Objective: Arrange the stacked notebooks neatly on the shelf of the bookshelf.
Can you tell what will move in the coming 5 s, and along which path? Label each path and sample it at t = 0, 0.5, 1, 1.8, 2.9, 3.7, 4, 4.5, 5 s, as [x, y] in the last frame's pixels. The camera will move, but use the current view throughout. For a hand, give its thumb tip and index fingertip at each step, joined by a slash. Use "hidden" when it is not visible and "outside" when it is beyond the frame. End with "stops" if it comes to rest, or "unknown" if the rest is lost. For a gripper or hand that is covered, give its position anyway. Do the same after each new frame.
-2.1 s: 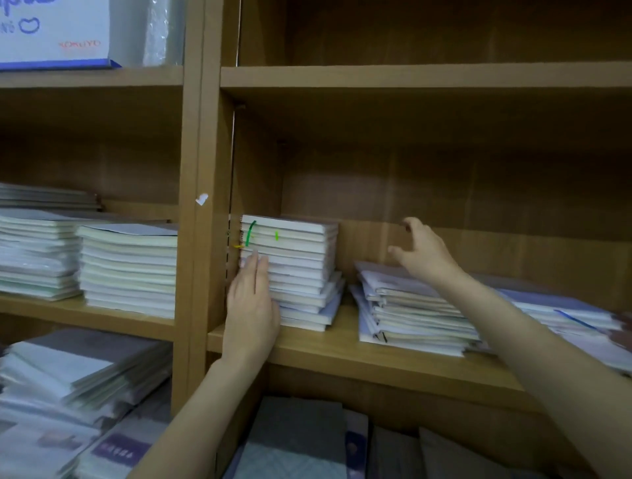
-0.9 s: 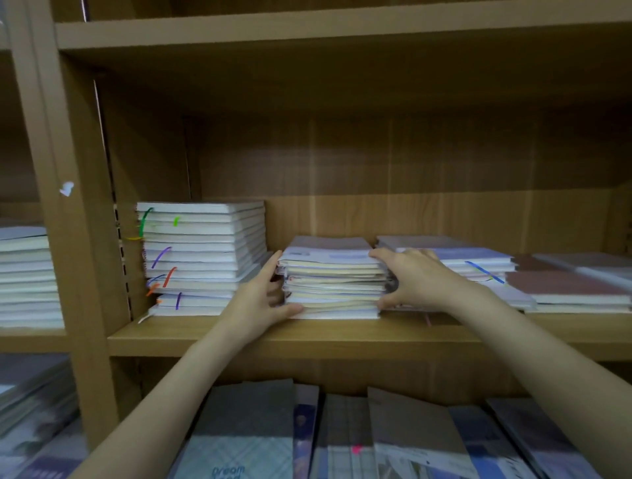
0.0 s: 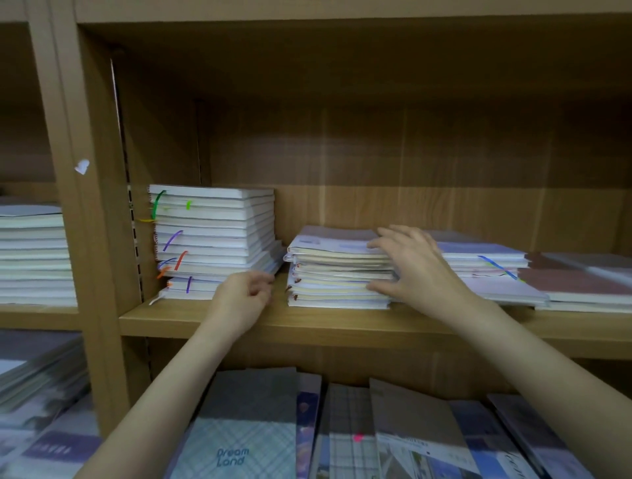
short stack of thin notebooks: [339, 269] [334, 266] [336, 269] [342, 266] [342, 267] [375, 266] stops
thin pale lavender notebook: hidden hidden hidden [309, 289] [267, 285] [465, 187] [463, 235] stops
left hand: [267, 288]/[273, 272] [276, 309]/[299, 291] [295, 294]/[305, 281] [290, 302]/[311, 275] [200, 245]/[202, 247] [405, 189]/[389, 188] [398, 247]/[412, 238] [432, 274]/[422, 234] [417, 272]/[416, 236]
right hand: [361, 281]/[362, 233] [302, 294]/[314, 232] [324, 294]/[338, 241] [328, 282]/[341, 228] [347, 259]/[348, 240] [515, 207]/[519, 174] [497, 237]/[492, 245] [494, 257]/[500, 230] [501, 270]/[509, 235]

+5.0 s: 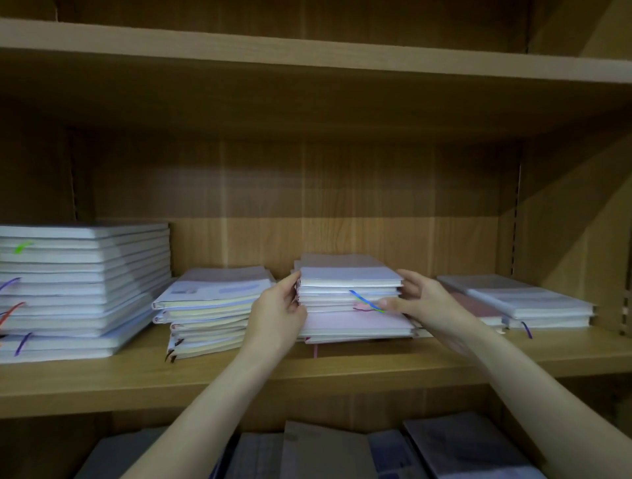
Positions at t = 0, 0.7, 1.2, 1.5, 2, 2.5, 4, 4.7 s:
thin pale lavender notebook: [346, 269] [476, 270] [520, 287] [525, 288] [526, 289] [529, 288] [425, 257] [87, 195]
left hand: [296, 308]/[299, 270] [441, 293]/[451, 259] [502, 318]/[514, 308] [502, 314]/[509, 309] [498, 326]/[500, 291] [499, 323]/[502, 286] [423, 252]/[432, 255] [13, 239]/[8, 205]
right hand: [376, 302]/[389, 265] [532, 284]/[532, 282] [586, 318]/[560, 296] [586, 322]/[553, 290] [585, 331]/[567, 297] [592, 337]/[572, 325] [451, 282]/[431, 259] [158, 206]/[146, 191]

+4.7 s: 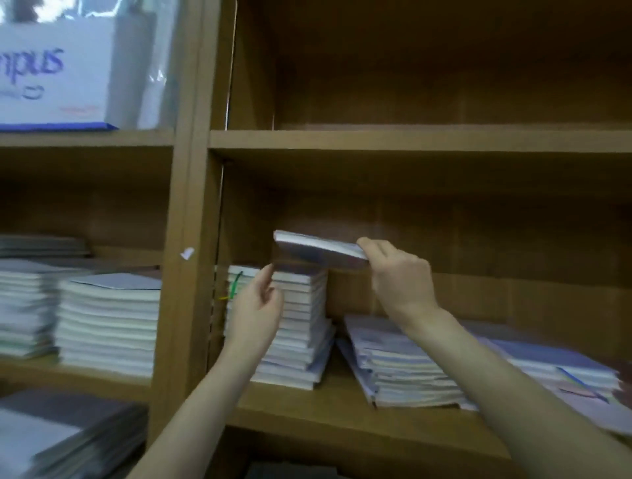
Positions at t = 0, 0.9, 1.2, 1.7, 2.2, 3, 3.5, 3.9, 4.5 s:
short stack of thin notebooks: [405, 365] [405, 365] [405, 365] [405, 365] [405, 365] [405, 365] [411, 376] [411, 377] [402, 370]
thin pale lavender notebook: [321, 251] [263, 265] [264, 264] [264, 265] [317, 274] [394, 334] [407, 336] [409, 337] [402, 336]
left hand: [281, 283]/[272, 255] [259, 316]/[248, 269] [262, 303]/[251, 255] [266, 312]/[255, 263] [263, 319]/[256, 274] [383, 375]/[353, 320] [366, 340]/[356, 322] [389, 365]/[359, 326] [373, 392]/[344, 328]
right hand: [377, 264]/[362, 250] [296, 294]/[319, 269] [298, 297]/[319, 268] [304, 276]/[313, 248] [349, 266]/[354, 264] [436, 328]/[443, 326] [446, 350]/[451, 333] [445, 354]/[453, 331] [443, 398]/[437, 334]

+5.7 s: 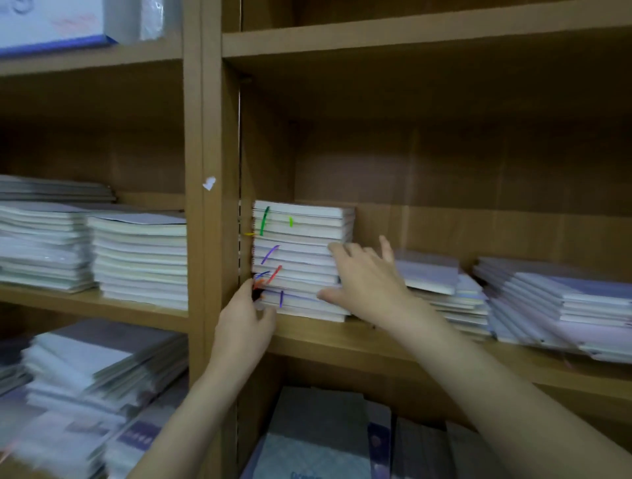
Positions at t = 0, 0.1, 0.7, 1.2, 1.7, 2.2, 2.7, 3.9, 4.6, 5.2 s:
tall stack of notebooks with colored ribbons: [300, 262] [300, 262] [297, 261] [316, 261] [315, 261] [317, 261] [323, 260] stops
left hand: [266, 300]/[259, 272] [262, 298]/[257, 273] [269, 300]/[267, 268] [272, 298]/[258, 263] [297, 295]/[268, 257] [278, 277]/[282, 256] [281, 284]/[276, 254] [295, 271]/[281, 237] [284, 255]/[279, 225] [287, 235]/[278, 203]
right hand: [317, 283]/[326, 228] [337, 290]/[332, 233] [311, 284]/[332, 252] [341, 277]/[367, 250] [339, 278]/[362, 267] [341, 278]/[362, 269] [338, 286]/[366, 259] [341, 270]/[356, 243] [360, 252]/[380, 227] [356, 230]/[376, 203]

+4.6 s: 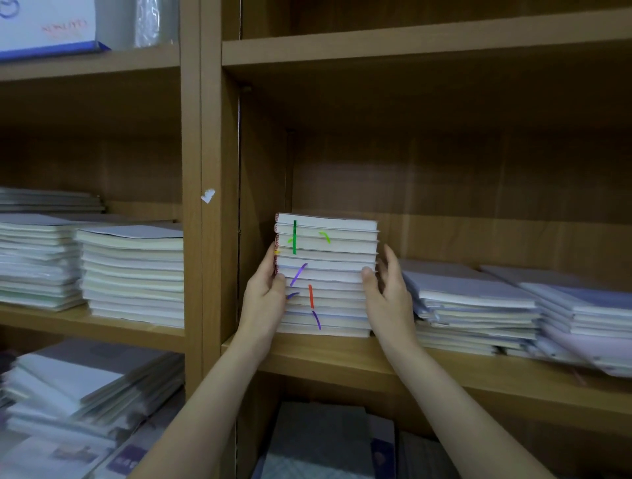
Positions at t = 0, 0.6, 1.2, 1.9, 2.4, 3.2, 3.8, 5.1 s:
left hand: [285, 269]/[279, 238] [288, 248]/[278, 215] [298, 254]/[280, 208] [303, 271]/[279, 222] [287, 333]/[279, 280] [279, 325]/[270, 286] [275, 330]/[280, 300] [275, 332]/[279, 303]
right hand: [364, 264]/[383, 238] [359, 242]/[379, 214] [352, 249]/[377, 212] [344, 254]/[381, 216] [340, 320]/[365, 264] [352, 326]/[357, 287] [350, 328]/[367, 303] [377, 324]/[372, 318]

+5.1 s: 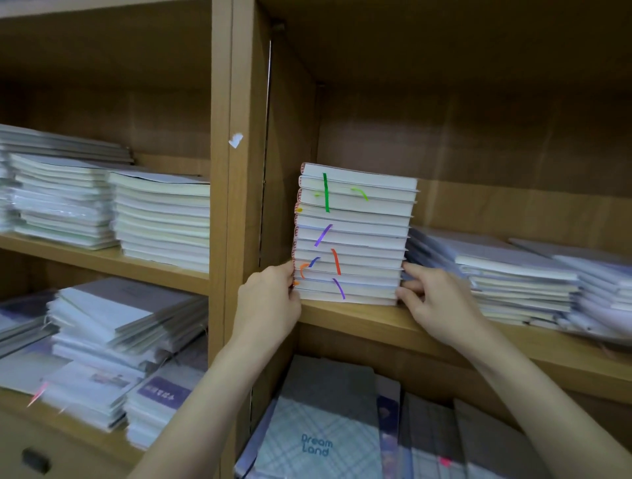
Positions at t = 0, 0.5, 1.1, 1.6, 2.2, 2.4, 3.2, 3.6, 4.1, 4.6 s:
left hand: [295, 281]/[300, 256] [284, 294]/[289, 261] [299, 295]/[305, 266] [291, 295]/[309, 270] [292, 281]/[305, 257] [294, 280]/[302, 256] [300, 283]/[292, 214] [294, 286]/[293, 243] [296, 280]/[294, 248] [298, 288]/[296, 249]
right hand: [396, 282]/[391, 277] [396, 278]/[392, 253] [374, 289]/[389, 275] [375, 293]/[390, 287] [379, 285]/[390, 289] [376, 284]/[391, 294] [379, 271]/[397, 221] [383, 267]/[386, 246] [381, 270]/[389, 247] [371, 291]/[387, 247]

